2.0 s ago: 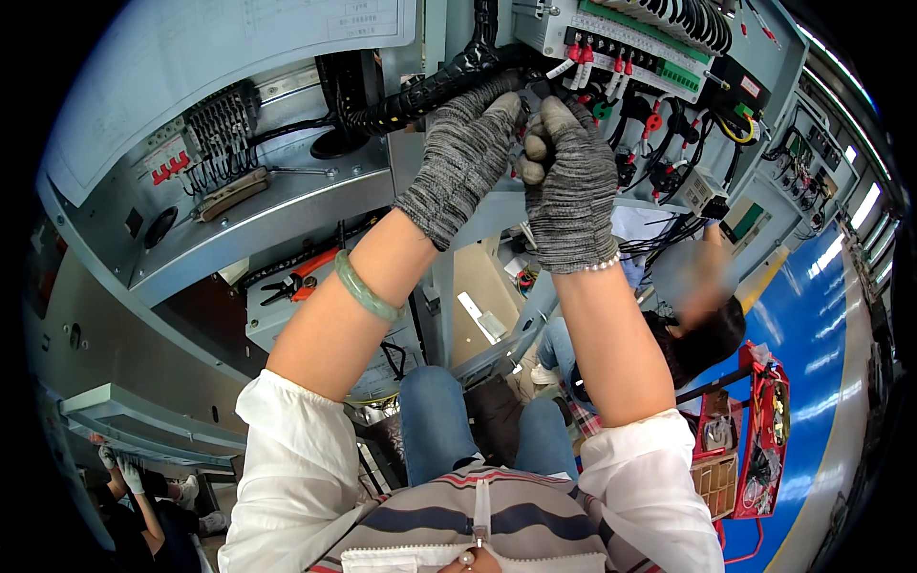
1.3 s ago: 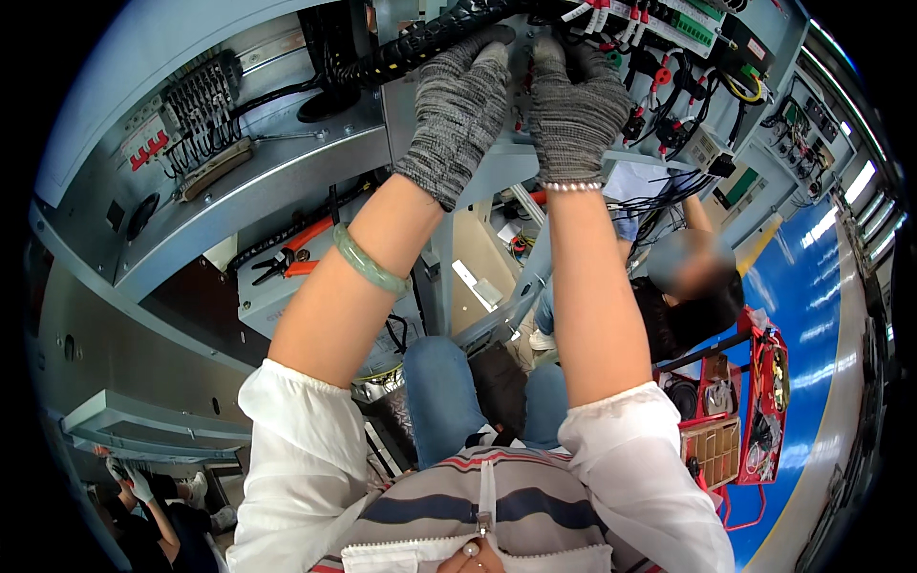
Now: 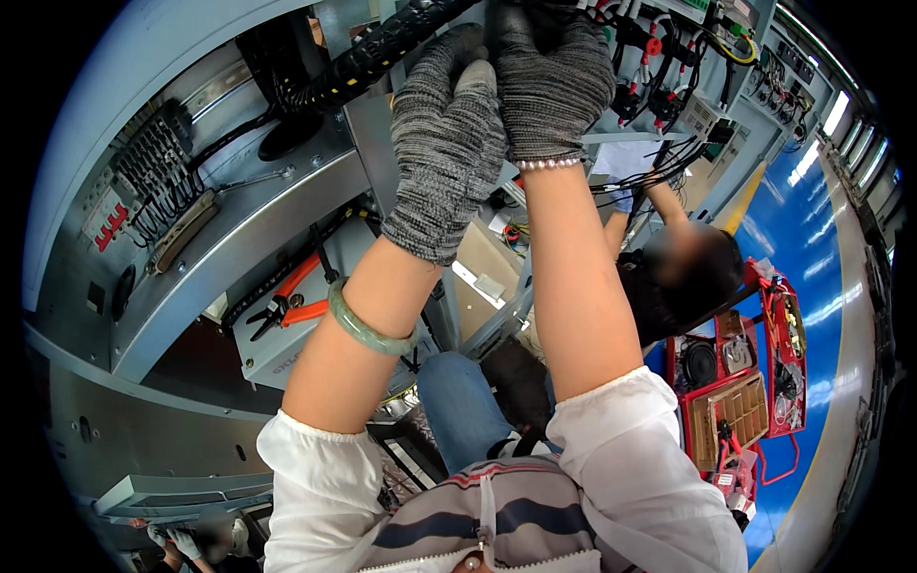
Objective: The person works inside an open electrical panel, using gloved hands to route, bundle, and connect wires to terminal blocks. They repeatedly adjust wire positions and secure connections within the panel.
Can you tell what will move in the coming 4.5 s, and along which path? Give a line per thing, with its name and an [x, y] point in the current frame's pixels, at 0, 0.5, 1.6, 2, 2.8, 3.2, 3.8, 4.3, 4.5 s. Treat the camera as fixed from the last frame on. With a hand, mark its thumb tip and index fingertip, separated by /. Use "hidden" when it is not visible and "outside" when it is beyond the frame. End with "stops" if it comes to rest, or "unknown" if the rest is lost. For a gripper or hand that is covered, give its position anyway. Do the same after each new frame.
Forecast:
black wrapped wire bundle: [437, 11] [433, 3] [426, 6] [440, 1] stops
left hand: [486, 62]/[474, 41] [478, 69]/[478, 42] [476, 48]/[477, 28] [483, 58]/[491, 43] [476, 60]/[482, 37] [474, 62]/[473, 31] [491, 63]/[480, 24] [510, 67]/[503, 30] [499, 72]/[490, 32]
right hand: [499, 11]/[527, 17] [491, 19]/[525, 22] [488, 24]/[518, 36] [492, 21]/[521, 29] [494, 24]/[524, 32] [493, 26]/[526, 34] [501, 20]/[526, 38] [518, 11]/[542, 31] [499, 24]/[537, 36]

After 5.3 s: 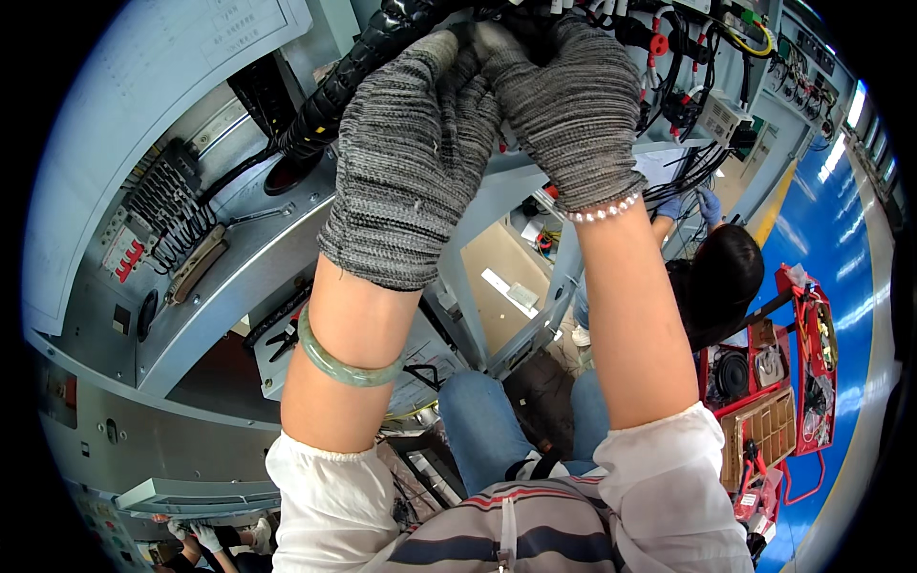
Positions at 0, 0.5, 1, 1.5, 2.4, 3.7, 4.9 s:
left hand: [479, 89]/[463, 48] [469, 75]/[462, 43] [431, 36]/[457, 19] [473, 72]/[470, 51] [463, 56]/[463, 29] [455, 56]/[456, 34] [493, 76]/[476, 47]
right hand: [477, 37]/[531, 38] [480, 37]/[526, 43] [480, 36]/[535, 44] [482, 38]/[528, 42] [482, 29]/[533, 36] [483, 22]/[522, 39] [495, 21]/[538, 33]

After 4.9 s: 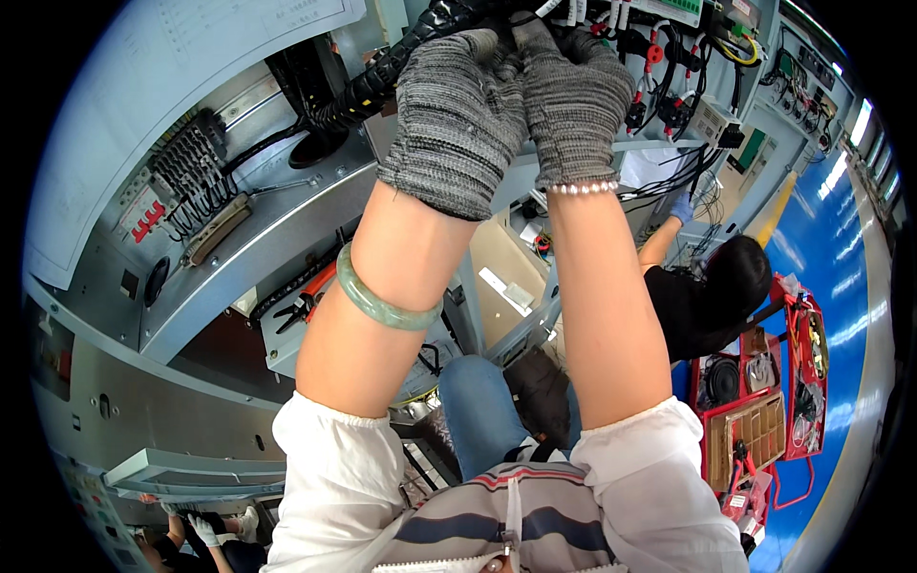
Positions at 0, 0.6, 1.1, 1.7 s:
right hand: [518, 28]/[553, 41] [525, 45]/[536, 36] [527, 52]/[539, 31] [526, 56]/[543, 43]

